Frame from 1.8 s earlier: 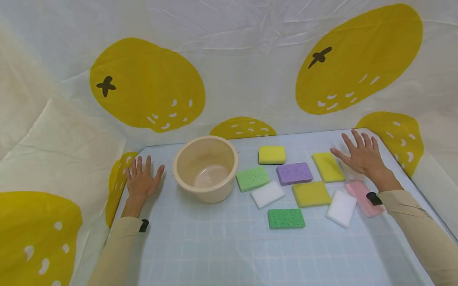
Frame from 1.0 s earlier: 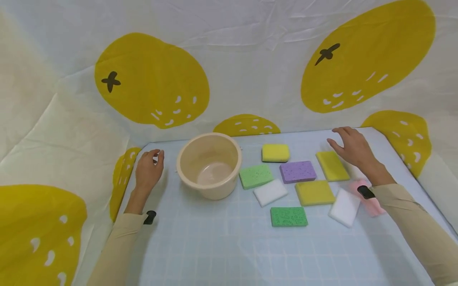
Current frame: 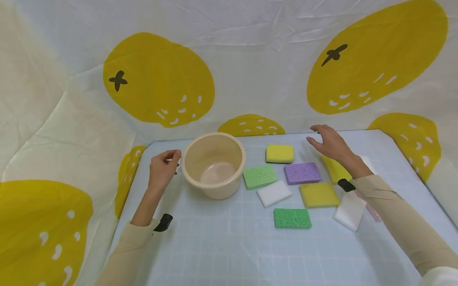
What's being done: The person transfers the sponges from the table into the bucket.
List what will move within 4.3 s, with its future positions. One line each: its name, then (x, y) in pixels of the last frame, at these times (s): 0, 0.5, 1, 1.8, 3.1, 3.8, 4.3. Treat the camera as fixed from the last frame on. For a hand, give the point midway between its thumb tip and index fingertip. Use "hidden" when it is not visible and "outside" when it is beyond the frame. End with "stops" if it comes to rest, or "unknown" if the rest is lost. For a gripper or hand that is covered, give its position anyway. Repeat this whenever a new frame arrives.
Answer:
yellow sponge with dark scouring pad: (280, 154) (280, 154) (280, 154) (280, 155) (274, 133) (247, 124) (223, 138)
right hand: (311, 134) (301, 138) (289, 145) (285, 151) (284, 129) (258, 120) (231, 133)

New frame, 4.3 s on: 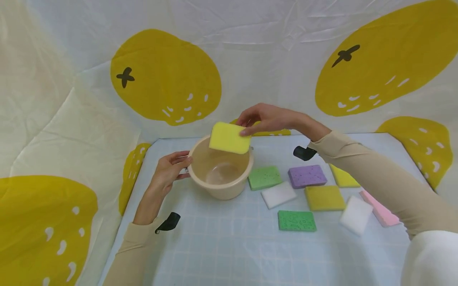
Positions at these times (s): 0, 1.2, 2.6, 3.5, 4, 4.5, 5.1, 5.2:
yellow sponge with dark scouring pad: (230, 138) (220, 172) (227, 178) stops
right hand: (238, 133) (223, 165) (226, 169) (226, 152) (240, 141) (252, 139) (262, 151) (262, 153)

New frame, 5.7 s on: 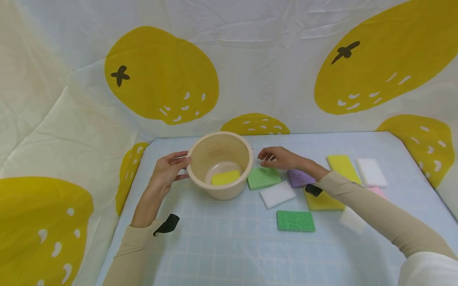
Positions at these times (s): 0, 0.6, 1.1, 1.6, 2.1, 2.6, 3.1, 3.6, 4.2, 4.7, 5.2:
light green sponge: (264, 177) (264, 177) (267, 179) (270, 176) (275, 170) (279, 163) (279, 154) (275, 142) (255, 137) (239, 140) (228, 147)
right hand: (260, 162) (261, 173) (265, 173) (270, 170) (278, 164) (282, 158) (284, 148) (281, 136) (260, 131) (243, 133) (231, 141)

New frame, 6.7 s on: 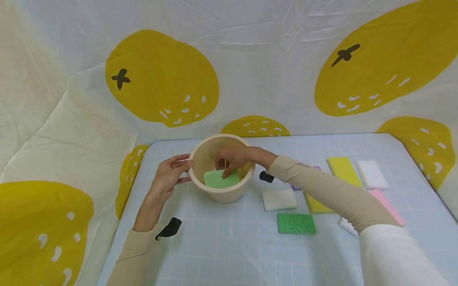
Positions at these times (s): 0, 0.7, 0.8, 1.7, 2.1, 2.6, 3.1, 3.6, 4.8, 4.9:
right hand: (220, 174) (222, 173) (222, 173) (227, 162) (235, 156) (249, 152) (264, 158) (269, 173) (275, 200) (275, 201)

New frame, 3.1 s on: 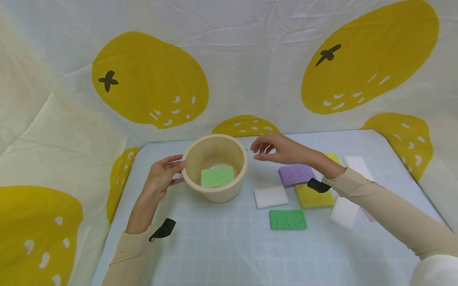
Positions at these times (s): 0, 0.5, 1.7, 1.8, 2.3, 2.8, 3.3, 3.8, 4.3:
white sponge: (270, 197) (270, 197) (271, 198) (272, 198) (274, 197) (273, 188) (271, 177) (261, 162) (244, 149)
right hand: (253, 156) (259, 171) (265, 198) (266, 198) (270, 193) (270, 184) (270, 171) (262, 155) (247, 143)

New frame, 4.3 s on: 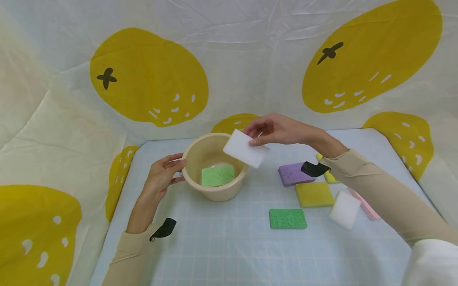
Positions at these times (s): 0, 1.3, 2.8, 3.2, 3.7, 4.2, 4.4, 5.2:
white sponge: (245, 149) (221, 151) (217, 161) (218, 163) stops
right hand: (248, 142) (217, 145) (212, 160) (214, 160) (215, 157) (220, 150) (224, 146) (252, 140)

